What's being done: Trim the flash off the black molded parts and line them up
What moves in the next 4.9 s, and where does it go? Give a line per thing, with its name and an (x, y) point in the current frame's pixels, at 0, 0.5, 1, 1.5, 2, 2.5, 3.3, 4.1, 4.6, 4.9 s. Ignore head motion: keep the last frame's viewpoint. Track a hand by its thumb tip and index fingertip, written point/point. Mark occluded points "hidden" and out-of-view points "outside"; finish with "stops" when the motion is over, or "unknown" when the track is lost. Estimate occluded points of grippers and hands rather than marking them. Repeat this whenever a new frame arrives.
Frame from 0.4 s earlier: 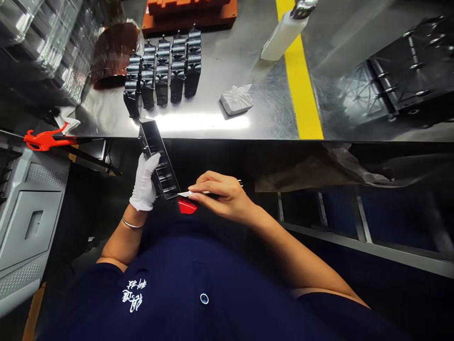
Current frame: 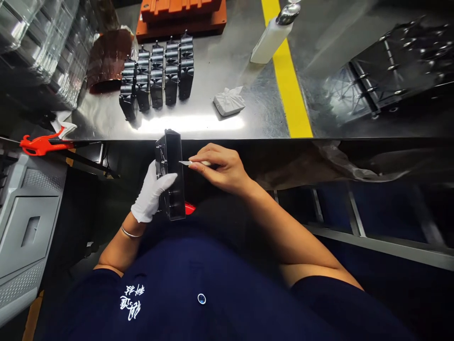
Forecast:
black molded plastic part: (171, 175) (170, 194) (173, 200) (183, 196) (183, 199) (180, 181) (184, 184) (190, 194) (182, 198) (183, 196)
slim trimming knife: (195, 163) (213, 158) (210, 157) (200, 156) (200, 164) (215, 178) (214, 185) (212, 188) (208, 191) (210, 185)
left hand: (176, 173)/(173, 162) (171, 188)/(180, 186) (171, 191)/(193, 203) (188, 192)/(186, 184) (190, 194)/(186, 184) (182, 196)/(164, 170) (187, 200)/(172, 175) (179, 200)/(182, 188) (177, 198)/(183, 183) (179, 195)/(185, 183)
right hand: (190, 164)/(188, 163) (210, 165)/(209, 161) (207, 160)/(204, 160) (200, 158)/(198, 168) (203, 165)/(202, 174) (198, 185)/(216, 182) (202, 193)/(222, 191) (212, 188)/(229, 196) (204, 215)/(214, 190) (201, 205)/(215, 187)

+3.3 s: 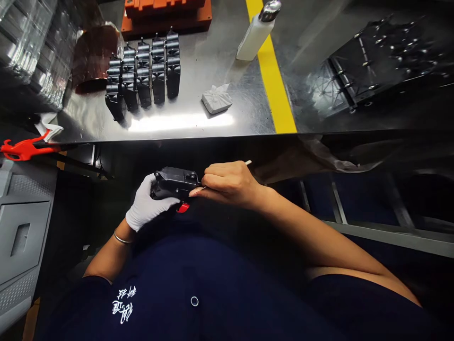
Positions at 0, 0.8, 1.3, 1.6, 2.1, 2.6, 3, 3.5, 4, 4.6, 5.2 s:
black molded plastic part: (175, 184) (180, 194) (173, 198) (174, 196) (175, 187) (174, 178) (158, 172) (163, 176) (165, 181) (158, 183) (158, 182)
slim trimming knife: (203, 184) (201, 187) (197, 190) (198, 184) (203, 182) (196, 172) (191, 165) (190, 168) (193, 174) (191, 202) (194, 193)
left hand: (178, 199)/(163, 175) (170, 200)/(172, 188) (167, 199)/(174, 183) (169, 195)/(175, 182) (172, 193)/(172, 174) (157, 177)/(165, 175) (154, 172)/(157, 163) (158, 176)/(165, 168) (159, 178)/(165, 169) (163, 196)/(168, 174) (162, 187)/(165, 174)
right hand: (191, 192)/(211, 189) (201, 187)/(218, 194) (193, 215)/(203, 189) (190, 205)/(204, 186) (190, 194)/(199, 190) (200, 172)/(206, 180) (194, 162)/(183, 162) (188, 166)/(186, 167) (193, 175)/(190, 177) (194, 221)/(194, 208) (185, 208)/(197, 196)

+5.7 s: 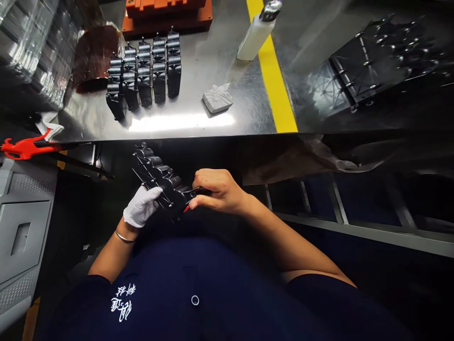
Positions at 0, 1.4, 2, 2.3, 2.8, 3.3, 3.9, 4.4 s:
black molded plastic part: (160, 181) (176, 163) (160, 175) (152, 177) (156, 179) (163, 184) (161, 180) (152, 174)
slim trimming knife: (196, 190) (229, 163) (202, 174) (198, 171) (190, 181) (191, 170) (201, 196) (178, 171)
left hand: (163, 188)/(164, 171) (160, 185)/(166, 176) (153, 172)/(160, 161) (154, 182)/(156, 170) (159, 180)/(166, 172) (157, 175)/(162, 170) (151, 175)/(156, 167) (148, 177)/(153, 162)
right hand: (187, 209)/(198, 195) (200, 170)/(204, 154) (187, 172)/(188, 178) (187, 176)/(185, 171) (180, 195)/(189, 184) (184, 171)/(193, 174) (198, 192)/(210, 199) (174, 170)/(173, 177)

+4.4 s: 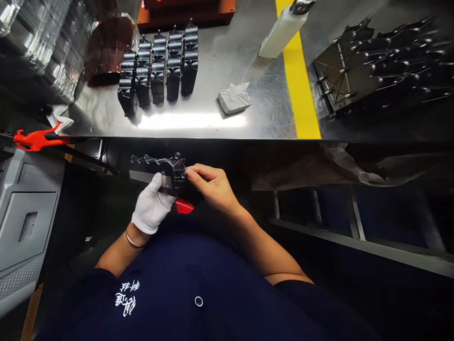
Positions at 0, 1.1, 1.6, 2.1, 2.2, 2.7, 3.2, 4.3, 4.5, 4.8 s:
black molded plastic part: (159, 173) (164, 180) (162, 179) (153, 177) (149, 176) (140, 177) (151, 179) (160, 182) stops
slim trimming knife: (188, 173) (198, 180) (196, 176) (196, 172) (192, 176) (189, 185) (196, 173) (204, 194) (201, 190) (201, 190)
left hand: (155, 176)/(161, 162) (158, 180)/(165, 164) (162, 180)/(170, 166) (156, 179)/(155, 173) (155, 179)/(151, 170) (163, 185)/(147, 165) (165, 180)/(165, 179) (168, 186)/(172, 182) (170, 187)/(174, 185) (171, 188)/(175, 185)
right hand: (185, 172)/(181, 178) (195, 182)/(188, 186) (193, 177)/(187, 181) (196, 170)/(189, 177) (194, 178)/(187, 185) (188, 183)/(191, 198) (197, 174)/(193, 174) (199, 200)/(207, 202) (193, 195)/(201, 196) (192, 195)/(201, 195)

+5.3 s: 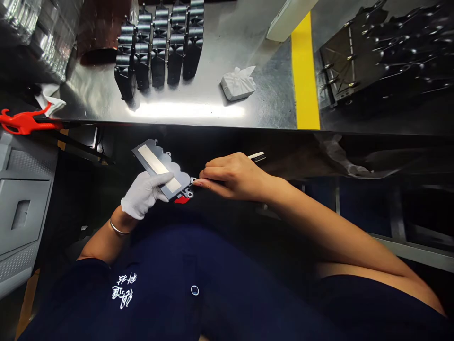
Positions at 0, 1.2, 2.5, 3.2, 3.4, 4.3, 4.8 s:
black molded plastic part: (162, 170) (186, 166) (180, 197) (180, 199) (181, 198) (180, 195) (178, 191)
slim trimming knife: (202, 177) (212, 172) (194, 184) (193, 184) (195, 173) (193, 185) (193, 179)
left hand: (173, 174)/(177, 170) (175, 171)/(174, 169) (178, 176)/(175, 181) (180, 180)/(174, 186) (179, 180)/(174, 185) (181, 175)/(172, 183) (176, 170)/(168, 179)
right hand: (195, 183)/(201, 184) (183, 183)/(185, 158) (196, 186)/(181, 176) (193, 186)/(181, 182) (197, 174)/(187, 175) (194, 184)/(194, 194) (195, 179)/(191, 188)

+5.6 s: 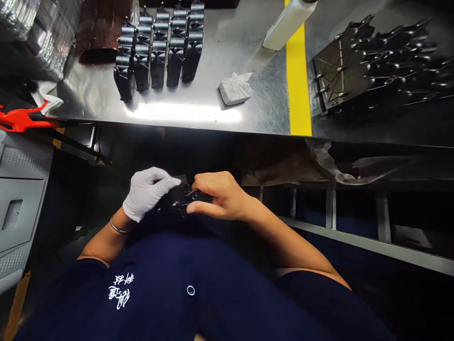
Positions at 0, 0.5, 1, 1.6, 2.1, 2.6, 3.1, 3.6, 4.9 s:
black molded plastic part: (178, 196) (175, 193) (174, 186) (173, 186) (174, 186) (172, 185) (177, 185) (178, 184) (211, 26)
slim trimming knife: (193, 192) (194, 189) (194, 179) (196, 168) (194, 167) (195, 174) (194, 183) (197, 191) hidden
left hand: (179, 179)/(171, 185) (175, 172)/(167, 180) (171, 162)/(167, 176) (167, 154)/(170, 172) (167, 156)/(171, 172) (166, 155)/(165, 175) (171, 160)/(166, 174) (169, 161)/(164, 173) (153, 152)/(153, 152)
right hand: (186, 210)/(199, 201) (182, 203)/(206, 197) (182, 193)/(194, 183) (194, 166)/(195, 173) (192, 165)/(196, 173) (193, 174)/(193, 183) (193, 186)/(205, 200) (185, 208)/(202, 197) (221, 17)/(221, 21)

